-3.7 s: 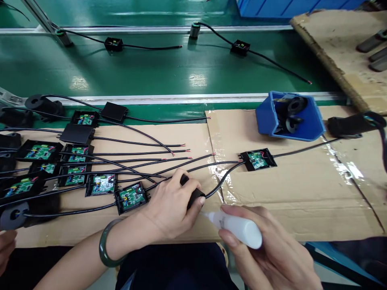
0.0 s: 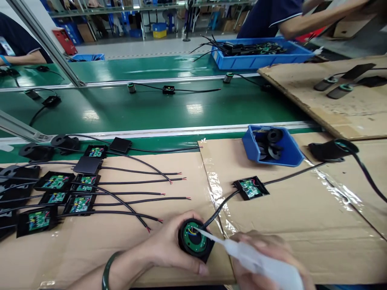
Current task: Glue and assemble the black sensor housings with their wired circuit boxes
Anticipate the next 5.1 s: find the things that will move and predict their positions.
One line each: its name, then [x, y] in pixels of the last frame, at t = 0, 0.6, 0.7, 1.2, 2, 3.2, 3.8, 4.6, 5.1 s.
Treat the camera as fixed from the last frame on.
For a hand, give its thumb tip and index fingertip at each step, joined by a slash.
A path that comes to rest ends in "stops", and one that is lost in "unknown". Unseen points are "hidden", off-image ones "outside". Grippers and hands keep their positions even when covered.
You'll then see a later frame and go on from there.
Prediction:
white glue bottle: [263, 264] [198, 135] [188, 134] [184, 134] stops
black sensor housing with wired circuit box: [195, 239] [193, 229] [189, 225] [189, 225] [196, 228] [200, 223] [201, 223] [199, 220] [200, 219]
round black housing cap: hidden hidden hidden hidden hidden [226, 172] [193, 218] stops
left hand: [205, 282]/[204, 229] [204, 252]/[197, 217] [202, 250]/[194, 215] [192, 248]/[195, 212] [212, 211]/[214, 187] [222, 174]/[238, 171] [196, 229]/[201, 213] [198, 238]/[205, 231] [194, 237]/[205, 231]
right hand: [256, 265]/[253, 241] [194, 139]/[197, 133] [185, 136]/[187, 132] [194, 176]/[193, 179] [211, 218]/[217, 220] [218, 221]/[220, 222] [222, 222]/[222, 229] stops

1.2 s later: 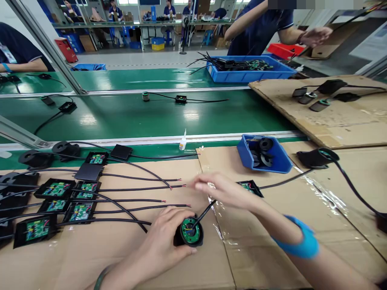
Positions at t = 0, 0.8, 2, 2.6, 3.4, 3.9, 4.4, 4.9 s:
black sensor housing with wired circuit box: [190, 231] [197, 233] [201, 229] [202, 228] [200, 226] [201, 225] [200, 225] [196, 226]
round black housing cap: hidden hidden [224, 178] [195, 223] [195, 222] [196, 223] [196, 223] [193, 222]
left hand: [194, 254]/[196, 218] [212, 216]/[213, 193] [220, 180]/[234, 177] [198, 233]/[202, 218] [200, 243]/[206, 236] [196, 242]/[205, 236] [205, 245]/[203, 241] [191, 235]/[200, 233]
right hand: [194, 182]/[192, 185] [211, 223]/[217, 225] [218, 226]/[219, 227] [221, 227]/[222, 234] [222, 225]/[221, 231] [222, 225]/[223, 232] [223, 226]/[222, 231] [214, 245]/[208, 222]

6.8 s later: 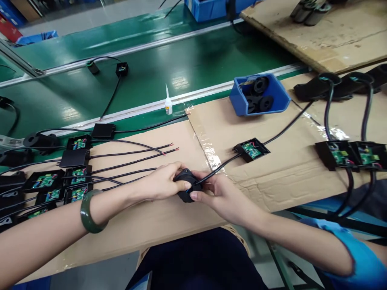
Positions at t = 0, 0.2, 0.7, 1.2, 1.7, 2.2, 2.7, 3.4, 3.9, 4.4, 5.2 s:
left hand: [190, 186]/[192, 175] [191, 184]/[192, 174] [187, 202]/[192, 179] [191, 184]/[192, 174] [194, 185]/[191, 174] [194, 175]/[191, 174] [197, 177]/[193, 179] [191, 191]/[195, 183] [187, 189]/[191, 179] [192, 186]/[194, 176] [198, 185]/[192, 176]
right hand: [191, 194]/[181, 180] [193, 194]/[182, 178] [189, 201]/[182, 186] [191, 195]/[190, 180] [191, 192]/[191, 180] [191, 192]/[190, 180] [188, 195]/[192, 181] [189, 202]/[183, 187] [189, 191]/[184, 181] [186, 189]/[185, 186] [188, 189]/[194, 194]

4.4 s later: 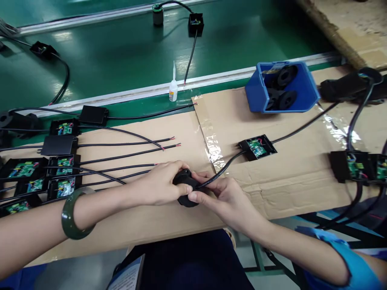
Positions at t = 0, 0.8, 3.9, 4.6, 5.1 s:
black sensor housing with wired circuit box: [349, 85] [349, 85] [349, 85] [354, 73] [350, 89]
right hand: [185, 194]/[184, 189] [188, 195]/[193, 200] [183, 183]/[171, 179] [346, 67]/[368, 66] [356, 99]/[355, 65]

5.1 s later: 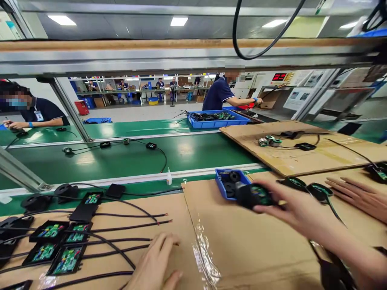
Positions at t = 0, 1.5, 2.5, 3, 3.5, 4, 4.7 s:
white glue bottle: [169, 178] [169, 178] [236, 274] [238, 278] outside outside outside
black sensor housing with wired circuit box: [254, 196] [169, 271] [169, 278] [176, 284] [177, 278] stops
left hand: [173, 280]/[182, 247] [177, 245]/[180, 262] outside/[186, 271] outside/[190, 275] outside/[191, 274] outside/[192, 274] outside/[193, 272]
right hand: [253, 202]/[250, 184] [197, 214]/[194, 203] [234, 275]/[230, 262] [240, 272]/[226, 265] outside/[222, 286] outside/[212, 286] outside/[209, 282]

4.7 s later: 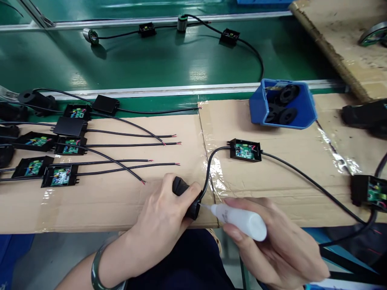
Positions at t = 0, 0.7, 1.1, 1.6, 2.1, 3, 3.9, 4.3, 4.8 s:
white glue bottle: [241, 221] [241, 225] [247, 226] [251, 230] [293, 229] [251, 237] [270, 232] [270, 92] [181, 89]
black sensor housing with wired circuit box: [187, 199] [188, 199] [188, 200] [189, 201] [191, 201] [193, 203] [193, 201] [191, 193] [181, 183]
left hand: [178, 211]/[200, 187] [177, 210]/[200, 186] [178, 211]/[201, 188] [175, 209]/[201, 189] [192, 211]/[200, 189] [221, 242]/[203, 196] [215, 235]/[198, 190] [191, 203]/[193, 182] [186, 199]/[181, 172]
right hand: [227, 217]/[228, 206] [229, 220]/[231, 209] [234, 222]/[236, 211] [236, 225]/[239, 212] [296, 225]/[278, 205] [223, 222]/[232, 209] [235, 220]/[244, 203] [239, 114]/[261, 95] [176, 96]/[179, 88]

